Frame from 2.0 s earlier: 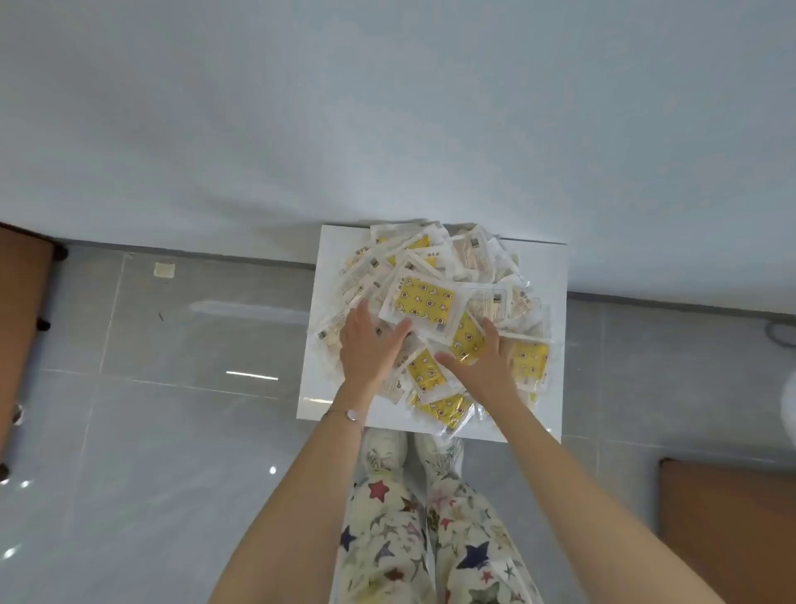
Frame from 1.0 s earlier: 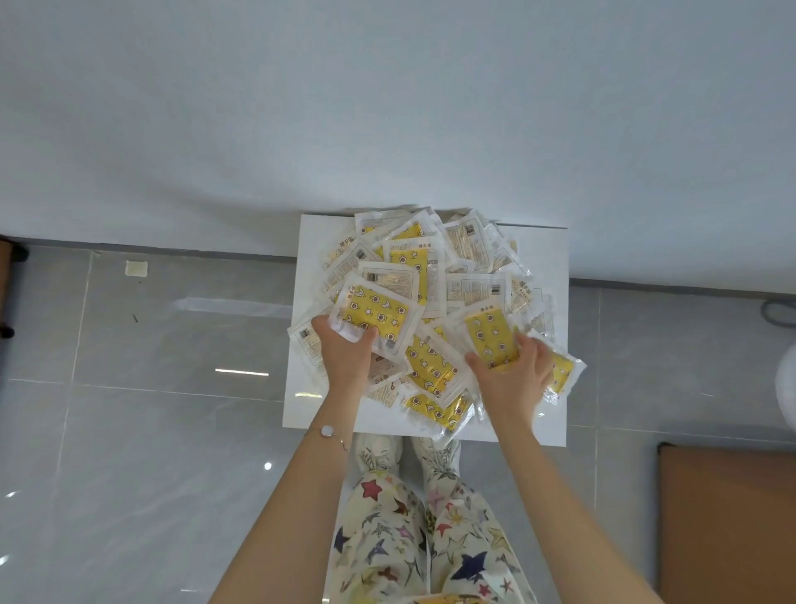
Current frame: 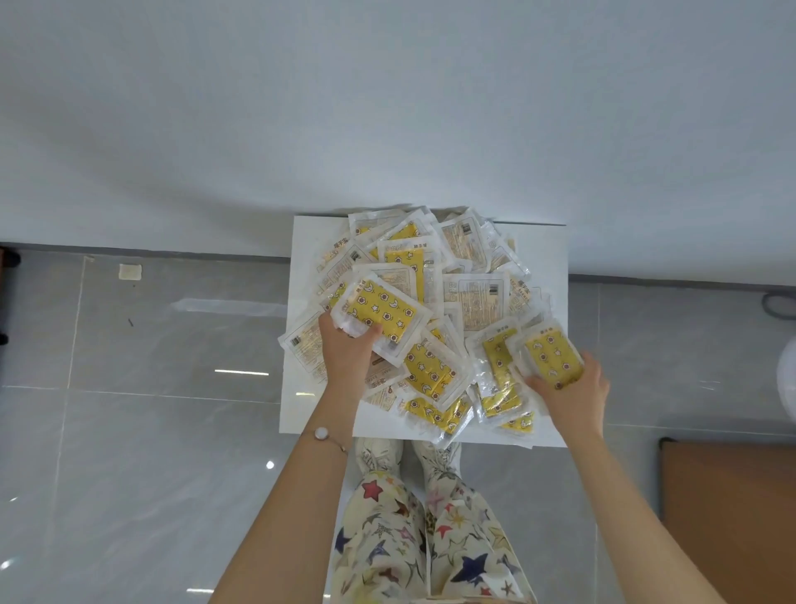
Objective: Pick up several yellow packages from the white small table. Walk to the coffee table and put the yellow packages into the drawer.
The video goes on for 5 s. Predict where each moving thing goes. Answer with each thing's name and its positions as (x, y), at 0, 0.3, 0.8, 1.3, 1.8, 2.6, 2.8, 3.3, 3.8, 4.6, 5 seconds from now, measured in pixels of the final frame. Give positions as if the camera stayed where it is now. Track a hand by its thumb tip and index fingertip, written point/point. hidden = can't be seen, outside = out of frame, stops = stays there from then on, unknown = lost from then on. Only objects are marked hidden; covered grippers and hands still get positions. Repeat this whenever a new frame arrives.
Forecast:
bunch of yellow and white packets: (382, 313) (381, 319) (306, 348) outside outside outside outside outside outside outside outside
bunch of yellow and white packets: (549, 355) (507, 335) (480, 324) (98, 533) outside outside outside outside outside outside outside
left hand: (381, 325)/(345, 306) (388, 332)/(367, 316) (304, 364)/(283, 341) outside outside outside outside outside outside outside outside
right hand: (524, 377)/(569, 354) (503, 351)/(520, 342) (485, 352)/(497, 320) (86, 596)/(128, 491) outside outside outside outside outside outside outside

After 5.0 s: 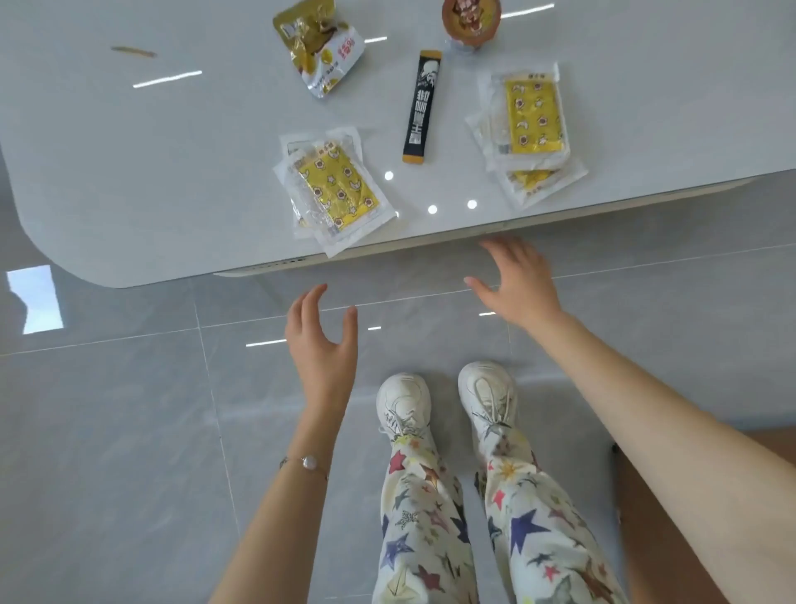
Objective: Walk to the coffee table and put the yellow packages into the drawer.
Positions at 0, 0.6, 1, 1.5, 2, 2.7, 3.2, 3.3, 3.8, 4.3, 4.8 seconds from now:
bunch of yellow and white packets: (336, 188) (336, 188) (336, 188) (336, 188) (336, 188) (342, 211) (376, 311) (374, 305) (375, 282) (303, 337) hidden
bunch of yellow and white packets: (527, 128) (527, 128) (527, 128) (527, 128) (527, 128) (523, 160) (490, 286) (482, 292) (447, 268) (415, 310) hidden
white drawer with wood-grain bottom: (498, 229) (520, 244) (519, 321) (522, 328) (517, 321) stops
left hand: (351, 307)/(329, 286) (356, 316)/(334, 284) (371, 339)/(350, 311) (370, 314)/(349, 286) (333, 210)/(296, 192) (358, 236)/(302, 217) (371, 329)/(355, 308) (369, 319)/(351, 300) (368, 293)/(336, 271) (139, 437)/(96, 317) unknown
right hand: (467, 277)/(482, 245) (451, 305)/(471, 266) (464, 388)/(485, 354) (463, 397)/(491, 376) (511, 154)/(547, 120) (512, 193)/(550, 168) (495, 315)/(504, 284) (489, 314)/(494, 291) (448, 287)/(465, 259) (397, 317)/(377, 176) unknown

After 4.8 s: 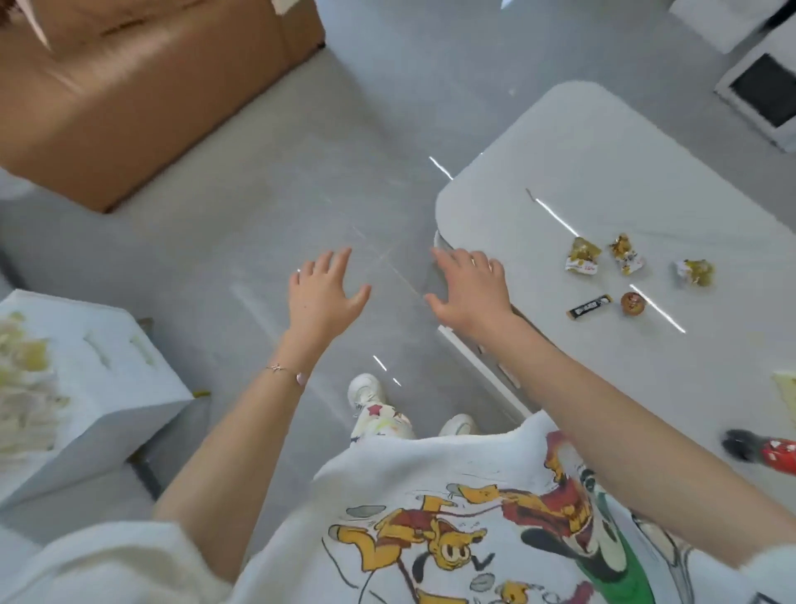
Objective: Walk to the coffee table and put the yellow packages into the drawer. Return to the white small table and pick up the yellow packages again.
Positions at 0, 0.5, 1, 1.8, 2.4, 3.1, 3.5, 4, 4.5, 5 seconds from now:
bunch of packets with white printed backs: hidden hidden hidden hidden outside (10, 430) (27, 431) (22, 423) (11, 420) outside
left hand: (367, 283)/(345, 247) (123, 301)/(84, 280) outside outside outside (16, 416)/(20, 447) (36, 424)/(54, 460) (19, 422)/(21, 451) (7, 421)/(16, 437) outside
right hand: (429, 293)/(436, 249) (197, 262)/(185, 217) outside outside outside outside outside outside outside outside

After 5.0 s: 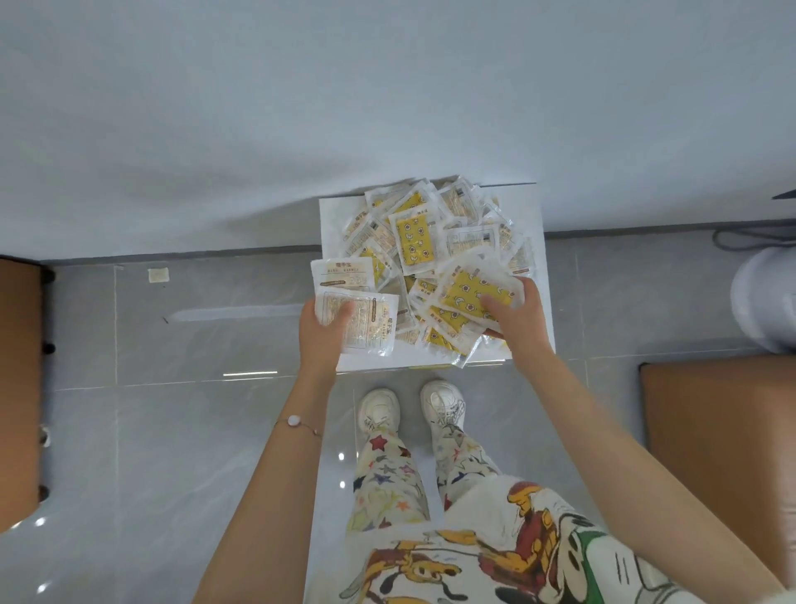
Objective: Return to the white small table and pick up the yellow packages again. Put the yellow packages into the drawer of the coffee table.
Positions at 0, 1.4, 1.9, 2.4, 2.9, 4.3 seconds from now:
bunch of packets with white printed backs: (353, 308) outside outside outside outside outside
bunch of yellow and white packets: (471, 298) outside outside outside outside outside
left hand: (351, 304)/(338, 294) outside outside outside outside outside
right hand: (483, 296)/(499, 277) outside outside outside outside outside

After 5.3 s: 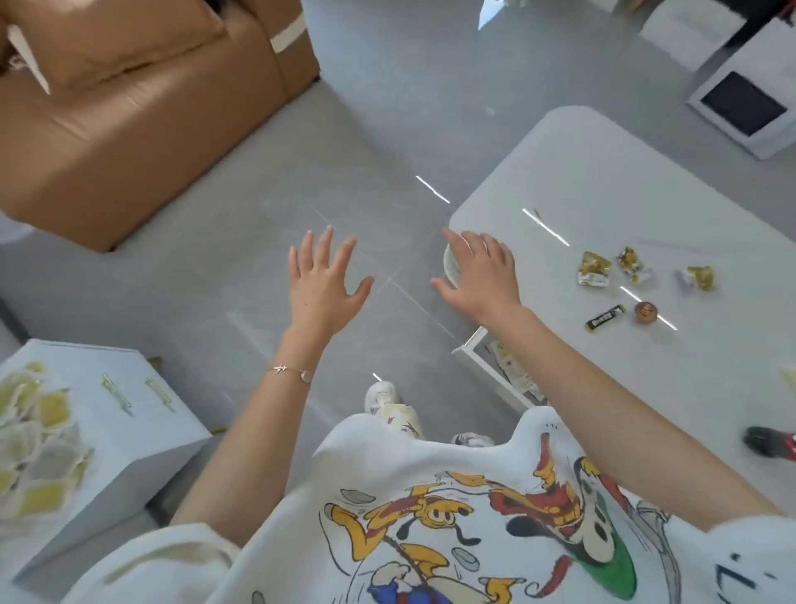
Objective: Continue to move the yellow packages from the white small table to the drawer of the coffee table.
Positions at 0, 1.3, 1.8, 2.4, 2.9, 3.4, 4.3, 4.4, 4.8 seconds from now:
bunch of yellow and white packets: hidden (37, 500) (37, 500) (37, 500) (45, 497) (54, 477) (39, 467) stops
bunch of yellow and white packets: hidden outside outside outside outside (10, 386) (24, 385) (16, 378) outside
left hand: (367, 279)/(350, 245) outside outside (7, 493)/outside (52, 486)/(42, 522) (58, 486)/(62, 487) (46, 461)/(46, 470) (47, 465)/(45, 474) (47, 468)/(44, 479)
right hand: (435, 277)/(449, 229) outside outside outside (8, 411)/outside (13, 397)/(7, 376) (25, 390)/(20, 375) (17, 382)/(11, 366) outside

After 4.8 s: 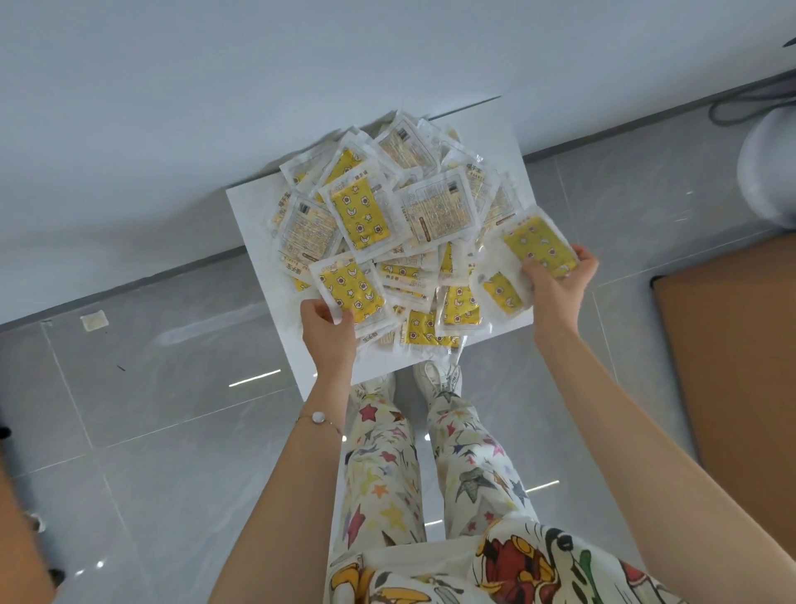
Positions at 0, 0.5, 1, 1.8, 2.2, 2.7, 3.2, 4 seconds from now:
bunch of yellow and white packets: (352, 291) (317, 299) outside outside outside outside outside outside
bunch of yellow and white packets: (529, 258) (455, 266) (224, 431) outside outside outside outside outside
left hand: (347, 312)/(331, 310) (317, 326)/(303, 301) outside outside outside outside outside outside
right hand: (527, 265)/(562, 251) (459, 262)/(490, 222) (183, 459)/(192, 347) outside outside outside outside outside

